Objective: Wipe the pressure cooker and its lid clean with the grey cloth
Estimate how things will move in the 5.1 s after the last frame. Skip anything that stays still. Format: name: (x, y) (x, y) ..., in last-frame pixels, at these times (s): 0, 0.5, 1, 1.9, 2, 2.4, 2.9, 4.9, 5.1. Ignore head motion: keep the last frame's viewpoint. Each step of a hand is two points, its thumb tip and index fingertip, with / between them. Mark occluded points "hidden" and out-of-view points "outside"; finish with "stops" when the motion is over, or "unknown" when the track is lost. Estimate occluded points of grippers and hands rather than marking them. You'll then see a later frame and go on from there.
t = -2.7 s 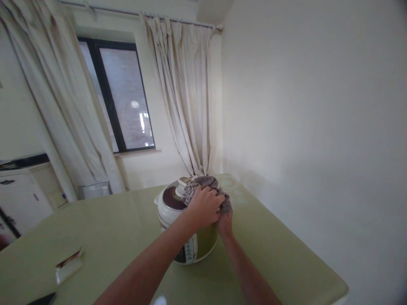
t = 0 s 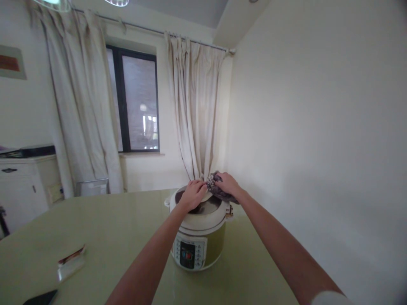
grey patterned cloth: (219, 188) (210, 209) (212, 197) (215, 208) (207, 217) (218, 210) (200, 229) (165, 251) (198, 223)
white and gold pressure cooker with lid: (198, 227) (198, 237) (192, 255) (191, 262) stops
left hand: (204, 185)/(208, 187) (205, 185)/(206, 190) (200, 194)/(199, 195) (191, 191)/(196, 192) (191, 192)/(195, 190) (192, 193)/(196, 194) (193, 194)/(197, 194) (164, 210)/(164, 205) (154, 208)/(163, 202)
right hand: (216, 183)/(213, 179) (208, 215)/(208, 200) (208, 192)/(208, 187) (209, 201)/(210, 195) (205, 217)/(207, 205) (209, 196)/(210, 194) (193, 251)/(196, 228) (165, 289)/(157, 276) (199, 239)/(198, 219)

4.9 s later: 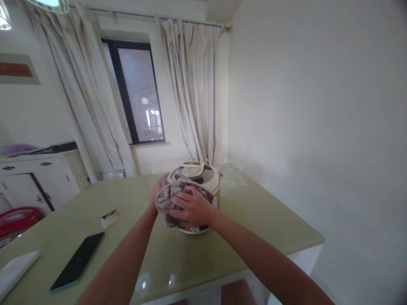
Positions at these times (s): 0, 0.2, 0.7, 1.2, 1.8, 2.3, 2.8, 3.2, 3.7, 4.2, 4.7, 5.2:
grey patterned cloth: (174, 201) (198, 182) (208, 176) (216, 172) (206, 182) (206, 178) (167, 222) (197, 182) (195, 201) (200, 218) (219, 218) (205, 185)
left hand: (172, 179)/(172, 176) (164, 178)/(171, 175) (165, 178)/(172, 174) (165, 175)/(171, 174) (166, 174)/(171, 173) (164, 173)/(171, 173) (166, 174)/(176, 177) (168, 175)/(177, 181) (167, 175)/(174, 181) (165, 175)/(172, 180) (179, 172)/(179, 167) (191, 175)/(191, 162)
right hand: (176, 222)/(170, 215) (200, 193)/(198, 180) (208, 176)/(208, 169) (209, 162)/(211, 162) (200, 177)/(204, 169) (202, 171)/(205, 167) (159, 237)/(161, 237) (193, 194)/(197, 182) (196, 213)/(195, 198) (201, 237)/(195, 228) (219, 208)/(221, 201) (202, 195)/(208, 181)

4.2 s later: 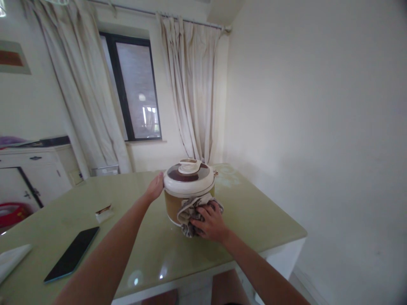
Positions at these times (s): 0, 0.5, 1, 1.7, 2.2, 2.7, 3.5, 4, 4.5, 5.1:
grey patterned cloth: (195, 213) (212, 213) (201, 181) (213, 176) (211, 177) (219, 189) (218, 171) (219, 189) (221, 210) (207, 167)
left hand: (162, 172)/(168, 177) (176, 169)/(175, 164) (187, 172)/(187, 160) (190, 172)/(192, 160) (190, 172)/(192, 160) (190, 172)/(192, 160) (188, 171)/(192, 160) (189, 171)/(193, 160) (189, 171)/(192, 160) (185, 171)/(192, 160)
right hand: (195, 231)/(190, 222) (213, 204)/(215, 197) (197, 191)/(203, 178) (213, 169)/(215, 165) (209, 173)/(214, 168) (220, 177)/(219, 180) (214, 162)/(217, 165) unknown

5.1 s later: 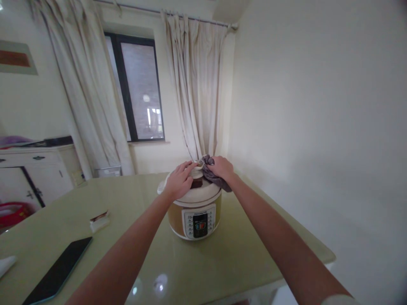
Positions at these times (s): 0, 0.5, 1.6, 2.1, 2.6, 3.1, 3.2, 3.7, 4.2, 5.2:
grey patterned cloth: (213, 172) (208, 167) (213, 169) (208, 165) (207, 165) (212, 168) (206, 164) (212, 169) (213, 166) (224, 175)
right hand: (205, 165)/(209, 163) (203, 164)/(205, 161) (208, 165)/(204, 167) (200, 162)/(198, 163) (199, 163)/(197, 163) (204, 163)/(202, 161) (198, 162)/(195, 159) (203, 164)/(202, 164) (206, 160)/(208, 160) (216, 165)/(219, 166)

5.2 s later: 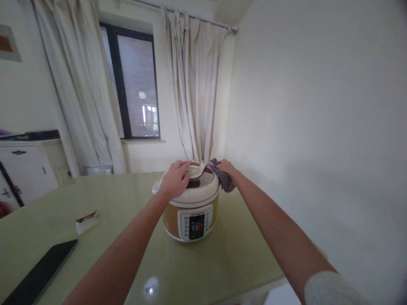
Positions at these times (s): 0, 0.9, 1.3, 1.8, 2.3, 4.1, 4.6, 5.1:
grey patterned cloth: (221, 175) (185, 184) (176, 187) (164, 166) (143, 185) (264, 206) (271, 234) (184, 188)
white and gold pressure cooker with lid: (189, 204) (189, 204) (189, 204) (190, 205) (189, 211) hidden hidden (212, 203)
right hand: (213, 165)/(216, 166) (181, 190)/(186, 180) (167, 179)/(163, 163) (182, 163)/(189, 162) (177, 174)/(182, 169) unknown

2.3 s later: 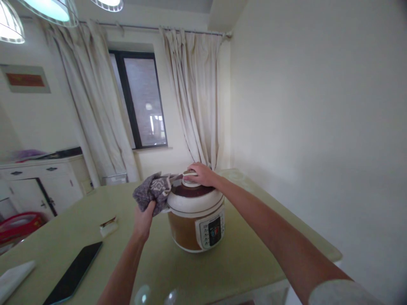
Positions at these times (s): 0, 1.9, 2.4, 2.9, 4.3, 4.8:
grey patterned cloth: (153, 191) (268, 206) (277, 233) (190, 192) (199, 184) (194, 180)
white and gold pressure cooker with lid: (196, 213) hidden hidden (219, 205) stops
left hand: (155, 199)/(155, 196) (259, 218)/(260, 203) (267, 241)/(265, 219) (194, 179)/(196, 169) (192, 190)/(195, 184) (193, 182)/(195, 177)

